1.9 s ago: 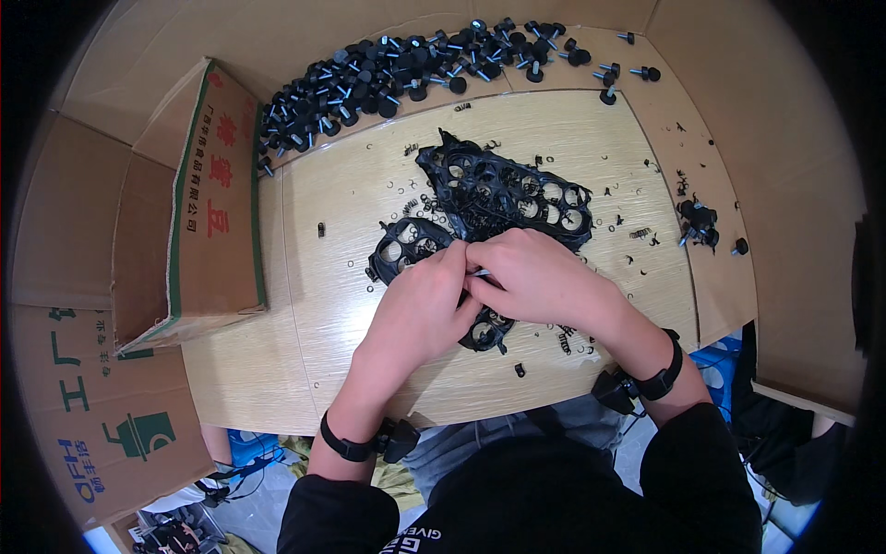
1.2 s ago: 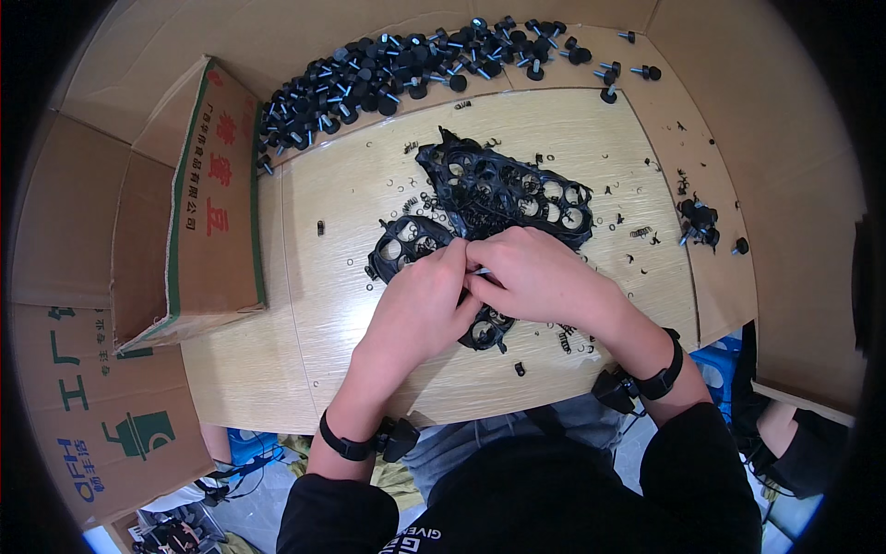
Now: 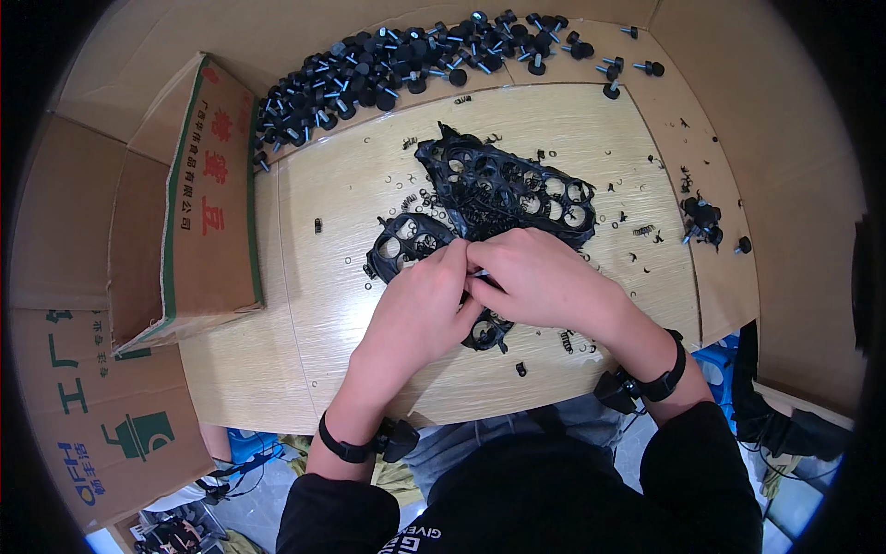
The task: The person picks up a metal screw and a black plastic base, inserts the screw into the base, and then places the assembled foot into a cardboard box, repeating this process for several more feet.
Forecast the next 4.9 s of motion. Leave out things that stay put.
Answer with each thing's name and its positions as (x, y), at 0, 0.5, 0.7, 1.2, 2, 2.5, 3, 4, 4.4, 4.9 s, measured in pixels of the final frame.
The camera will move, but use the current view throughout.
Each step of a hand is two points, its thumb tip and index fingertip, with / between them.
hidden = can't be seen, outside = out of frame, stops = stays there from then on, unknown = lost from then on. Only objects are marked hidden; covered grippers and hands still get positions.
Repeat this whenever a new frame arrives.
black rubber foot with metal screw: hidden hidden hidden hidden hidden (444, 268) (454, 257) (459, 231) (455, 217) (463, 215)
thin metal pick tool: (479, 274) (479, 278) (478, 280) (479, 288) (479, 261) (479, 242) (485, 225) (501, 208) (505, 200) (516, 199)
left hand: (475, 290)/(464, 268) (473, 294)/(462, 269) (473, 298)/(460, 269) (472, 308)/(463, 273) (471, 287)/(468, 257) (409, 204)/(460, 198) (435, 214)/(467, 192) (439, 211)/(461, 235) (436, 217)/(456, 209) (449, 224)/(450, 207)
right hand: (478, 281)/(488, 276) (481, 285)/(487, 275) (479, 287)/(487, 278) (480, 293)/(492, 284) (472, 272)/(476, 267) (462, 273)/(459, 252) (461, 247)/(453, 235) (466, 229)/(466, 225) (466, 217)/(466, 213) (476, 211)/(473, 207)

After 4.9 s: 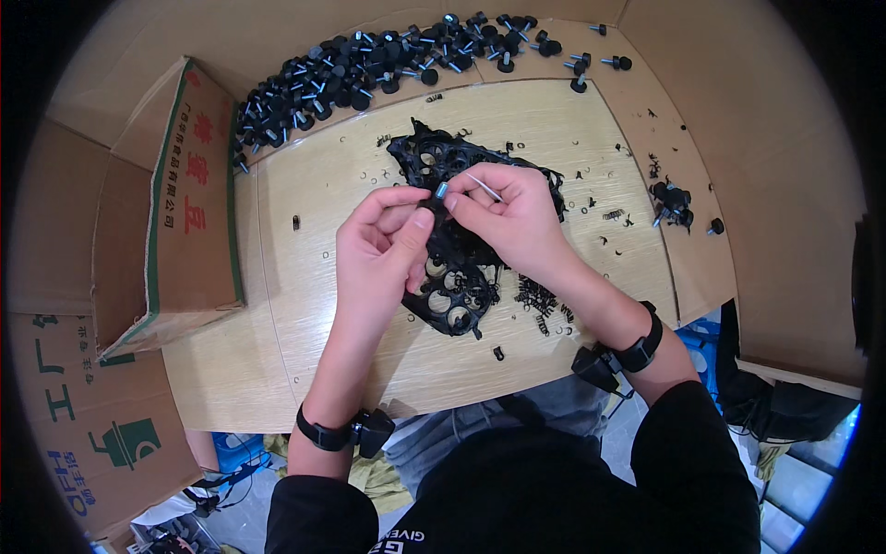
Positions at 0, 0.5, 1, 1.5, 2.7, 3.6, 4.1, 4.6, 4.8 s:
black rubber foot with metal screw: (435, 204) (399, 203) (415, 213) (421, 217) (427, 215) (420, 198) (412, 204) (421, 198) (429, 205)
thin metal pick tool: (485, 187) (456, 176) (434, 208) (436, 220) (473, 198) (470, 188) (463, 195) (458, 190) (475, 198)
left hand: (421, 212)/(422, 198) (368, 196)/(400, 185) (383, 207)/(414, 190) (386, 203)/(420, 190) (415, 206)/(427, 175) (414, 208)/(416, 178) (406, 206)/(411, 178) (403, 208)/(413, 169) (421, 215)/(419, 173)
right hand: (447, 200)/(444, 196) (462, 180)/(438, 180) (445, 211)/(438, 206) (443, 221)/(445, 220) (442, 206)/(447, 211) (440, 194)/(432, 193) (438, 196)/(427, 192) (452, 195)/(431, 167) (446, 208)/(432, 181)

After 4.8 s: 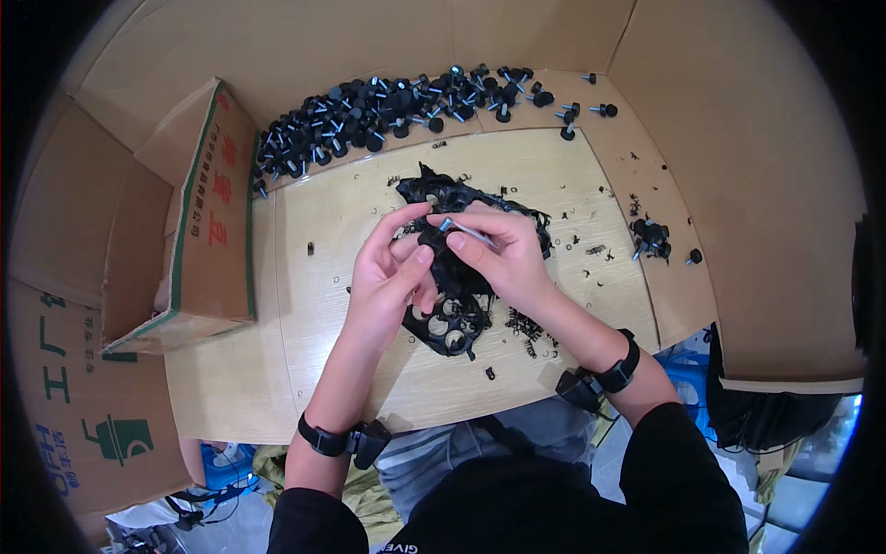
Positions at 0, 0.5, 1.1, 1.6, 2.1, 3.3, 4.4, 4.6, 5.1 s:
black rubber foot with metal screw: (435, 238) (432, 236) (434, 242) (437, 244) (436, 244) (424, 242) (406, 251) (409, 245) (412, 256)
thin metal pick tool: (473, 234) hidden hidden hidden hidden hidden (565, 215) (591, 261) (571, 270)
left hand: (428, 246)/(427, 211) (429, 247)/(428, 215) (436, 252)/(431, 210) (422, 250)/(437, 216) (423, 247)/(439, 218) (431, 247)/(439, 226) (402, 248)/(414, 229) (406, 251)/(418, 228) (412, 246)/(417, 248)
right hand: (449, 242)/(438, 218) (466, 225)/(442, 230) (452, 238)/(436, 232) (452, 242)/(447, 256) (451, 242)/(444, 249) (437, 236)/(434, 248) (578, 230)/(574, 217) (602, 271)/(599, 259) (586, 283)/(584, 276)

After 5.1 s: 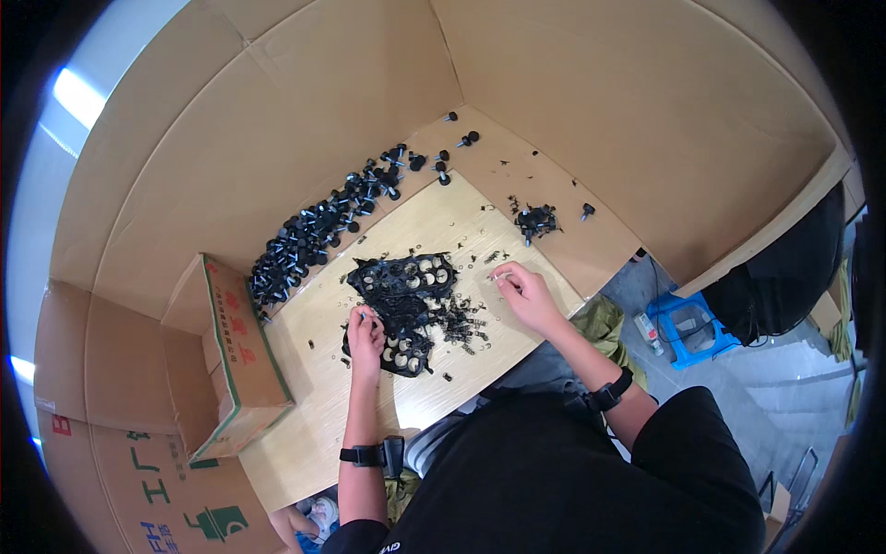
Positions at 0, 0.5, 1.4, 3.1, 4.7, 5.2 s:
black rubber foot with metal screw: (371, 321) (364, 333) (360, 336) hidden hidden hidden
thin metal pick tool: (500, 276) (494, 278) (494, 273) (487, 299) stops
left hand: (368, 315)/(372, 315) (362, 321)/(369, 325) (350, 316)/(363, 337) (346, 316)/(352, 337) (334, 320)/(343, 342) (343, 319)/(350, 339)
right hand: (500, 282)/(496, 278) (494, 287)/(504, 295) (494, 277)/(506, 287) (625, 417)/(622, 418) (586, 429)/(581, 428) (583, 442)/(576, 442)

